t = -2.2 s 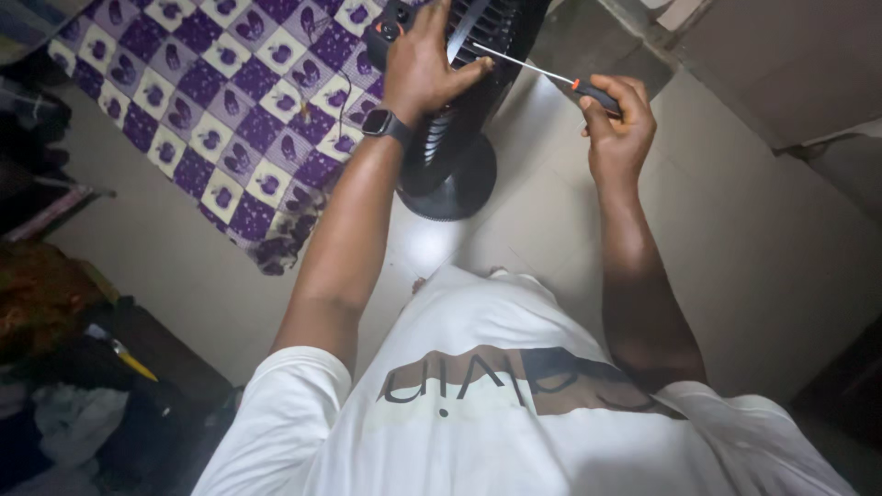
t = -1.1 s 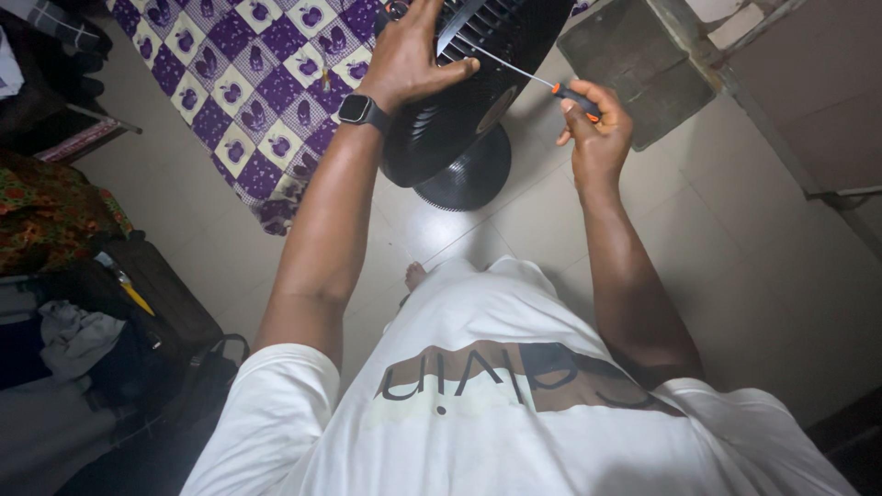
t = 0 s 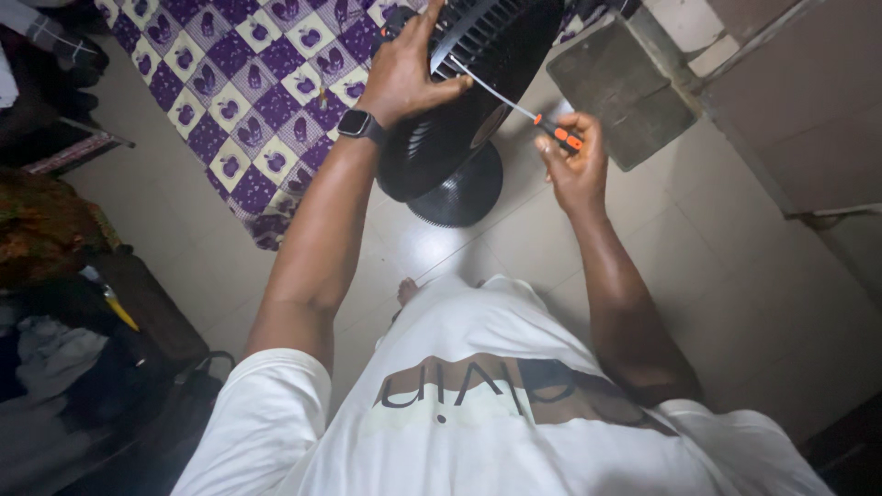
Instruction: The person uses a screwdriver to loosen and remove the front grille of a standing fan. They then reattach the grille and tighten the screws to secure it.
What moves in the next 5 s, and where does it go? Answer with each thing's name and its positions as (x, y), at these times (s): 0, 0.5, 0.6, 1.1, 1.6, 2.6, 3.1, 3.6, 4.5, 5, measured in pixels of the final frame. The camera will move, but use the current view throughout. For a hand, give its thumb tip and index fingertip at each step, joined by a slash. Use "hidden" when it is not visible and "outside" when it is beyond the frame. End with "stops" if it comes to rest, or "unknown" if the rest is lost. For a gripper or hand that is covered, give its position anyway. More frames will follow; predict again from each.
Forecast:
screwdriver with orange and black handle: (521, 110) (518, 116) (524, 112) (520, 106) (526, 115) (514, 113) (513, 123) (504, 126) stops
left hand: (463, 85)/outside (471, 87)/outside (474, 101)/outside (466, 93)/outside stops
right hand: (545, 137)/(559, 120) (536, 146)/(557, 130) (545, 139)/(558, 129) (543, 137)/(551, 126) (549, 133)/(556, 131) (533, 140)/(544, 123) (525, 142)/(527, 131) (517, 142)/(509, 134) (520, 132)/(525, 118) (518, 127)/(509, 118)

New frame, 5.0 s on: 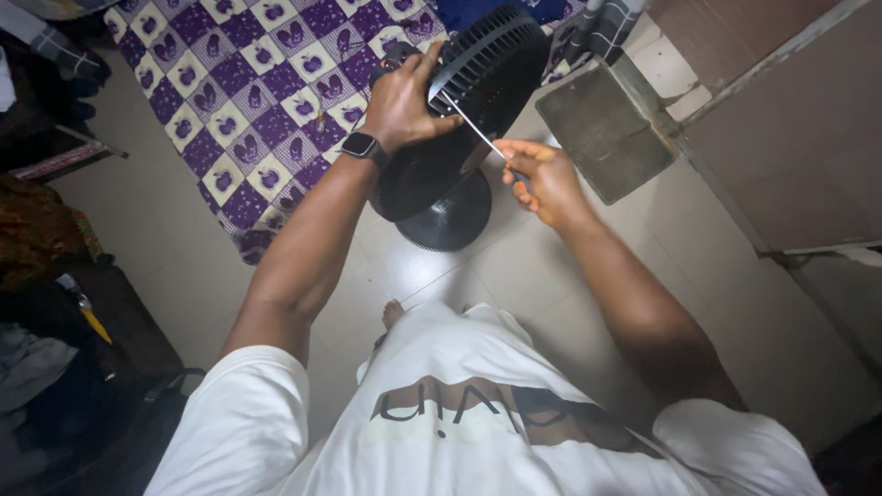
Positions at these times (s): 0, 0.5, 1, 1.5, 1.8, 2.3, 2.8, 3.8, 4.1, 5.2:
screwdriver with orange and black handle: (493, 147) (498, 135) (497, 136) (496, 144) (496, 126) (520, 132) (477, 88) (474, 97) (480, 95) (480, 94)
black standing fan: (455, 113) (457, 115) (457, 115) (456, 118) (456, 120) (458, 122) (448, 122) (434, 111) (435, 114) (450, 104)
left hand: (456, 124)/(434, 35) (461, 122)/(436, 33) (460, 122)/(438, 32) (457, 125)/(429, 35) (459, 125)/(432, 39) (463, 128)/(437, 38) (466, 122)/(432, 44) (435, 88)/(417, 50) (433, 86)/(418, 47) (419, 74)/(423, 55)
right hand: (505, 155)/(497, 147) (514, 159)/(507, 143) (509, 153)/(508, 143) (504, 161)/(501, 141) (513, 157)/(504, 135) (510, 167)/(513, 166) (476, 114)/(476, 95) (464, 123)/(478, 100) (468, 118)/(479, 98) (475, 118)/(482, 105)

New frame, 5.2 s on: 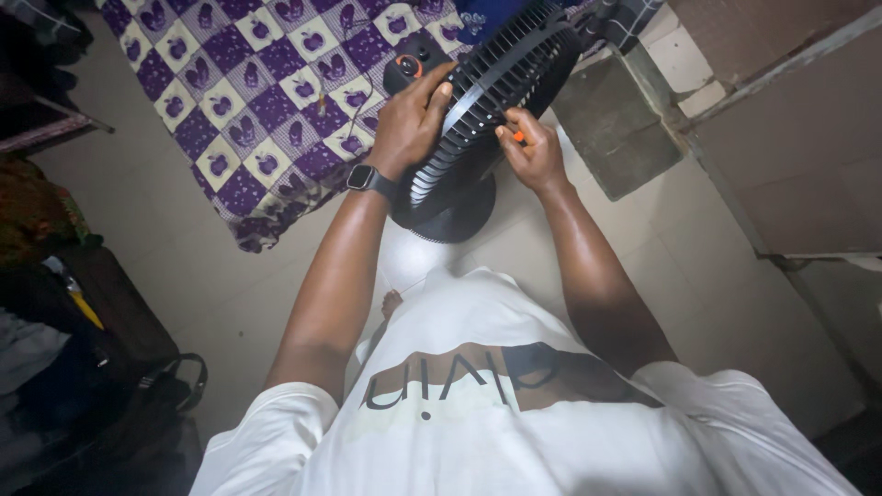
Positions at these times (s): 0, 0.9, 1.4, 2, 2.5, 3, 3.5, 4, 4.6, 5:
screwdriver with orange and black handle: (507, 105) (547, 118) (544, 141) (530, 171) (530, 168) (520, 168) (511, 171) (517, 172) (521, 165) (525, 153)
left hand: (447, 86)/(451, 62) (481, 126)/(455, 67) (495, 138)/(450, 48) (499, 129)/(450, 57) (497, 130)/(449, 57) (498, 130)/(449, 56) (501, 130)/(450, 53) (499, 129)/(451, 56) stops
right hand: (500, 130)/(508, 116) (526, 131)/(538, 125) (545, 180)/(559, 157) (538, 197)/(548, 178) (538, 197)/(548, 178) (532, 199)/(537, 180) (523, 201)/(527, 186) (525, 201)/(531, 184) (536, 193)/(537, 178) (547, 175)/(554, 165)

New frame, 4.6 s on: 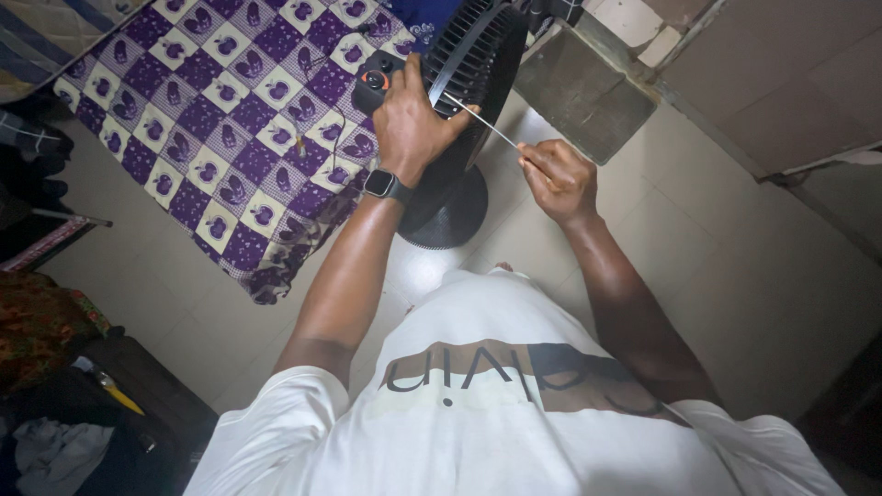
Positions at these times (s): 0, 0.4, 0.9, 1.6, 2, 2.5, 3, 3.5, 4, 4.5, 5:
screwdriver with orange and black handle: (504, 138) (505, 126) (497, 140) (484, 140) (483, 121) (498, 128) (493, 128) (533, 132) (559, 35) (525, 5) (526, 32)
black standing fan: (456, 113) (452, 107) (450, 112) (452, 112) (451, 112) (459, 111) (464, 97) (475, 87) (473, 73) (449, 74) (468, 81)
left hand: (471, 112)/(409, 53) (468, 110)/(406, 48) (461, 115)/(407, 50) (457, 113)/(401, 53) (460, 104)/(401, 41) (463, 112)/(409, 51) (466, 111)/(411, 49) (468, 114)/(409, 42) (462, 123)/(410, 45) (470, 106)/(413, 77) (503, 83)/(469, 53)
right hand: (525, 161)/(522, 146) (531, 141)/(535, 131) (521, 135)/(521, 128) (502, 152)/(486, 138) (511, 153)/(486, 121) (509, 143)/(493, 110) (493, 126)/(473, 102) (525, 116)/(512, 125) (543, 44)/(539, 31) (520, 29)/(511, 19) (525, 43)/(504, 29)

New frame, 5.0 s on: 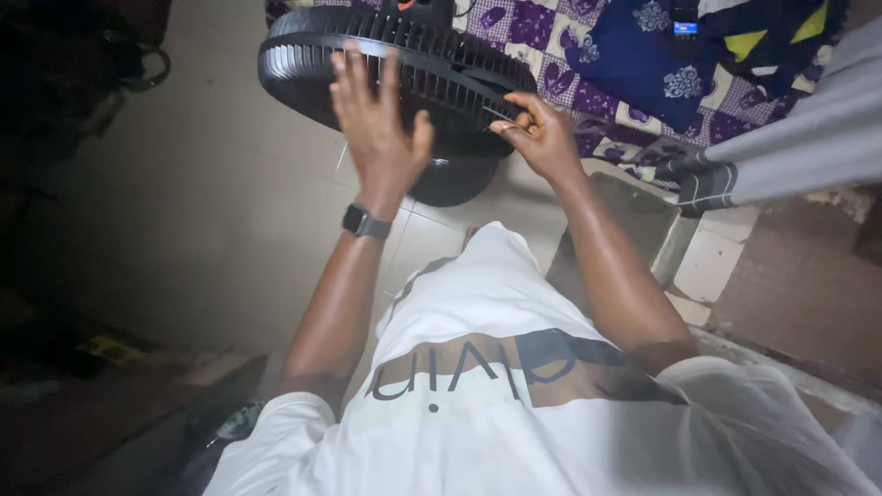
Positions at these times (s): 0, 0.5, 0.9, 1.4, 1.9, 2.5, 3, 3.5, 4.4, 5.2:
screwdriver with orange and black handle: (513, 124) (494, 126) (531, 98) (499, 74) (498, 64) (502, 62) (508, 55) (518, 58) (534, 104) (515, 119)
black standing fan: (402, 76) (396, 88) (434, 86) (454, 91) (462, 85) (469, 92) (468, 92) (471, 90) (438, 96) (454, 118)
left hand: (420, 115)/(384, 47) (486, 111)/(374, 111) (491, 95)/(400, 111) (491, 108)/(402, 129) (508, 105)/(423, 118) (509, 111)/(438, 122) (505, 120)/(440, 128) (514, 117)/(448, 131) (511, 130)/(455, 141) (504, 138)/(436, 147)
right hand: (498, 127)/(508, 99) (491, 136)/(488, 115) (517, 102)/(511, 88) (494, 97)/(473, 54) (494, 84)/(472, 48) (492, 77)/(474, 40) (500, 67)/(481, 47) (513, 78)/(489, 45) (528, 113)/(519, 93) (511, 134)/(497, 104)

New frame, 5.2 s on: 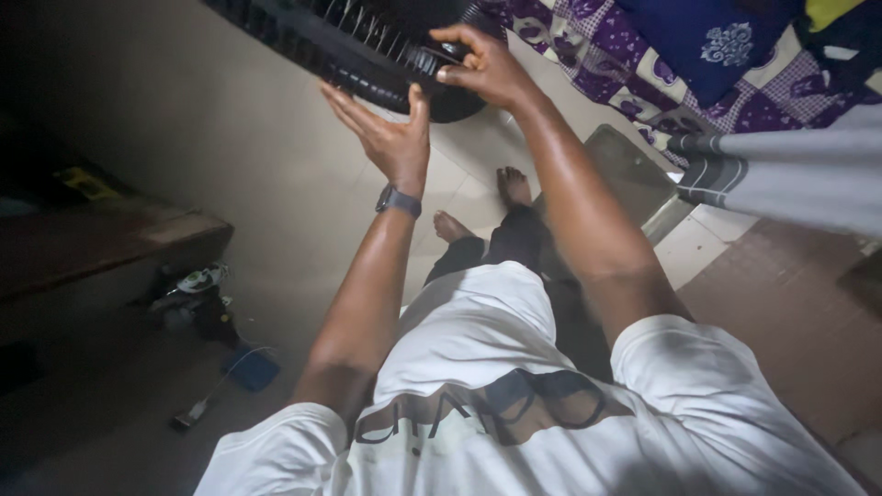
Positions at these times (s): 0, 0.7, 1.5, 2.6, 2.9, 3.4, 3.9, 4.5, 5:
screwdriver with orange and black handle: (452, 59) (451, 70) (450, 63) (356, 3) (363, 10) outside outside outside outside
black standing fan: (361, 44) (359, 50) (363, 39) outside (276, 4) outside outside outside (241, 12)
left hand: (417, 86)/(318, 84) (430, 100)/(345, 108) (461, 111)/(381, 97) (295, 37)/outside (292, 9)/outside (259, 8)/outside outside (270, 2)/outside (263, 68)/(232, 36)
right hand: (442, 78)/(434, 33) (446, 87)/(439, 35) (437, 77)/(434, 29) (352, 21)/outside (349, 22)/outside (326, 15)/outside (316, 3)/outside (334, 44)/outside (255, 29)/outside

